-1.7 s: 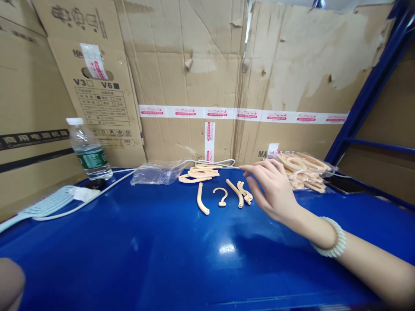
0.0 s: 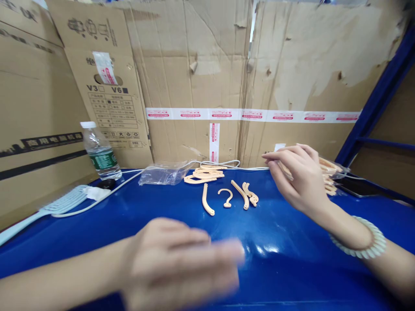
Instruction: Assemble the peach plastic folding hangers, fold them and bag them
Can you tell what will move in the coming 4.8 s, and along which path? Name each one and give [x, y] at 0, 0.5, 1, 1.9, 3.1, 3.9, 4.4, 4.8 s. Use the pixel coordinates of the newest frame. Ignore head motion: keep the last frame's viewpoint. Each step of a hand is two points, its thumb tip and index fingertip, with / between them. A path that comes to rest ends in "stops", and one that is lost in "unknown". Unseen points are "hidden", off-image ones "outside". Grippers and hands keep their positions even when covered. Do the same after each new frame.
peach folding hanger: [207, 170] [207, 170] [207, 168] [237, 183] [212, 223] [204, 246] [201, 257] [202, 258]
peach hanger end piece: hidden hidden hidden hidden [234, 179] [254, 209] [252, 221] [256, 236]
left hand: [173, 199]/[179, 198] [210, 180]/[212, 174] [213, 171]/[209, 170] [214, 225]/[217, 203] [203, 195]/[203, 201] [228, 225]/[224, 221] [224, 225]/[218, 244] [224, 227]/[216, 245]
right hand: [271, 163]/[265, 163] [273, 161]/[267, 161] [262, 169]/[259, 172] [246, 184]/[244, 186] [241, 196]/[247, 205] [234, 219]/[234, 220] [237, 224]/[230, 232] [240, 227]/[227, 235]

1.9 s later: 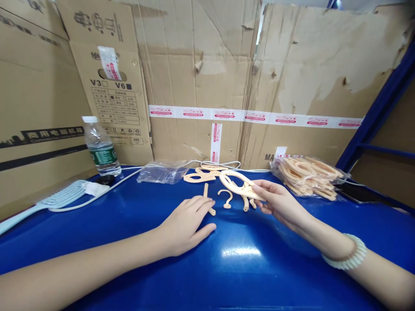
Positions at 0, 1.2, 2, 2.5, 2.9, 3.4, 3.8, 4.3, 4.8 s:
peach folding hanger: [239, 184] [213, 224] [204, 248] [200, 259] [201, 259] [197, 232] [206, 232] [209, 230] [216, 229]
peach hanger end piece: hidden [236, 180] [256, 212] [254, 224] [258, 239] [258, 181] [261, 199] [254, 196] [254, 196]
left hand: [214, 225]/[217, 204] [204, 195]/[203, 201] [229, 226]/[225, 222] [225, 227]/[218, 245] [224, 228]/[216, 246] [219, 205]/[220, 209] [216, 205]/[219, 201] [216, 205]/[222, 197] [226, 214]/[227, 218]
right hand: [248, 186]/[246, 187] [242, 198]/[248, 207] [235, 221]/[235, 222] [238, 226]/[230, 234] [241, 229]/[228, 237] [253, 197]/[253, 194] [258, 197]/[252, 187] [233, 239]/[220, 229] [229, 242]/[226, 244]

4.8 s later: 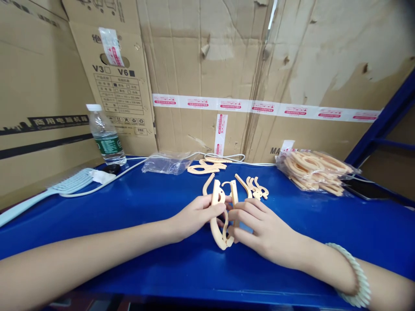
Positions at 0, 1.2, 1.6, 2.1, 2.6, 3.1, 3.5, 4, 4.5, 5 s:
peach folding hanger: [222, 218] [209, 204] [211, 207] [212, 208] [212, 208] [213, 206] [218, 206] [216, 206] [213, 203] [219, 217]
peach curved hanger arm: [234, 207] [261, 198] [243, 185] stops
peach hanger end piece: hidden hidden hidden hidden hidden hidden hidden hidden [250, 210] [259, 242]
peach hanger hook: hidden hidden hidden hidden hidden hidden hidden [228, 220] [222, 226] [213, 234]
left hand: [231, 204]/[232, 208] [211, 188]/[211, 206] [213, 188]/[213, 207] [217, 187]/[214, 208] [216, 188]/[212, 207] [219, 201]/[220, 195] [224, 198]/[228, 193] [222, 197]/[223, 190] [215, 197]/[221, 193] [222, 214]/[226, 212]
right hand: [234, 231]/[231, 233] [246, 212]/[244, 220] [256, 191]/[242, 194] [249, 195]/[236, 198] [243, 203]/[237, 200] [245, 198]/[240, 199] [244, 215]/[228, 201] [242, 222]/[231, 218] [246, 198]/[246, 196] [235, 214]/[233, 232]

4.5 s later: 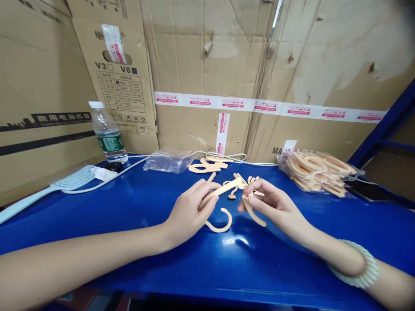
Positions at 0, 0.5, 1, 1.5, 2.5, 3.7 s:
peach folding hanger: [214, 202] [220, 216] [209, 223] [195, 216] [217, 213] [214, 215]
peach hanger end piece: [252, 210] [261, 242] [245, 229] [272, 174] [256, 187] [256, 187]
peach hanger hook: [224, 225] [214, 233] [203, 241] [204, 221] [230, 201] [248, 224]
left hand: [216, 196]/[223, 192] [223, 213]/[228, 211] [222, 212]/[218, 218] [217, 189]/[215, 201] [215, 181]/[207, 191] [216, 222]/[220, 233]
right hand: [248, 197]/[248, 196] [236, 213]/[234, 231] [233, 227]/[244, 245] [266, 177]/[260, 178] [237, 225]/[228, 217] [228, 241]/[227, 239]

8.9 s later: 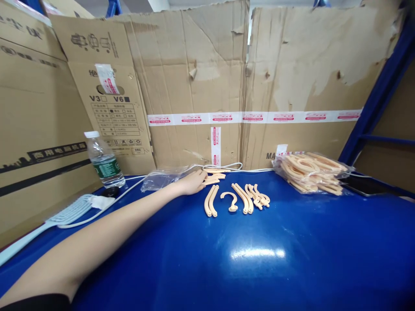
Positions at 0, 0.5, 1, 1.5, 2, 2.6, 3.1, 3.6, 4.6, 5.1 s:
peach folding hanger: [204, 180] [201, 176] [227, 203] [222, 239] [221, 236] [206, 266] [205, 275] [205, 255] [220, 239] [216, 222]
peach hanger end piece: hidden hidden hidden hidden [253, 196] [255, 223] [262, 255] [266, 178] [263, 202] [263, 202]
peach curved hanger arm: hidden hidden hidden hidden hidden hidden hidden hidden [226, 245] [251, 221]
left hand: [208, 185]/[209, 179] [206, 179]/[208, 172] [227, 218]/[224, 195] [213, 207]/[214, 218] [226, 235]/[225, 227] [228, 238]/[232, 250] [227, 240]/[228, 257] [227, 218]/[224, 223] [222, 215]/[228, 218] [219, 213]/[224, 216]

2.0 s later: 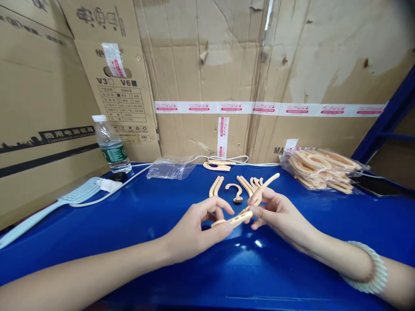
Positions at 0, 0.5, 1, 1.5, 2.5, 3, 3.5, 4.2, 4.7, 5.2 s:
peach folding hanger: [228, 224] [211, 251] [211, 259] [211, 241] [226, 227] [222, 211] [223, 216] [224, 214] stops
peach hanger end piece: [265, 187] [265, 213] [273, 244] [276, 171] [274, 193] stops
peach curved hanger arm: hidden hidden hidden hidden [234, 232] [260, 211] [260, 178] [250, 188] stops
left hand: [234, 223]/[232, 216] [235, 226]/[238, 238] [233, 229]/[233, 245] [234, 207]/[230, 212] [230, 204]/[234, 208] [227, 201]/[230, 206] [227, 202]/[231, 210] [227, 199]/[230, 206] [236, 216]/[231, 205] [227, 210]/[233, 203]
right hand: [248, 209]/[254, 207] [244, 220]/[239, 226] [250, 237]/[241, 240] [272, 186]/[268, 181] [241, 245]/[238, 248] [250, 223]/[247, 235] [261, 193]/[251, 195] [248, 201]/[245, 205] [252, 234]/[232, 230] [253, 223]/[236, 202]

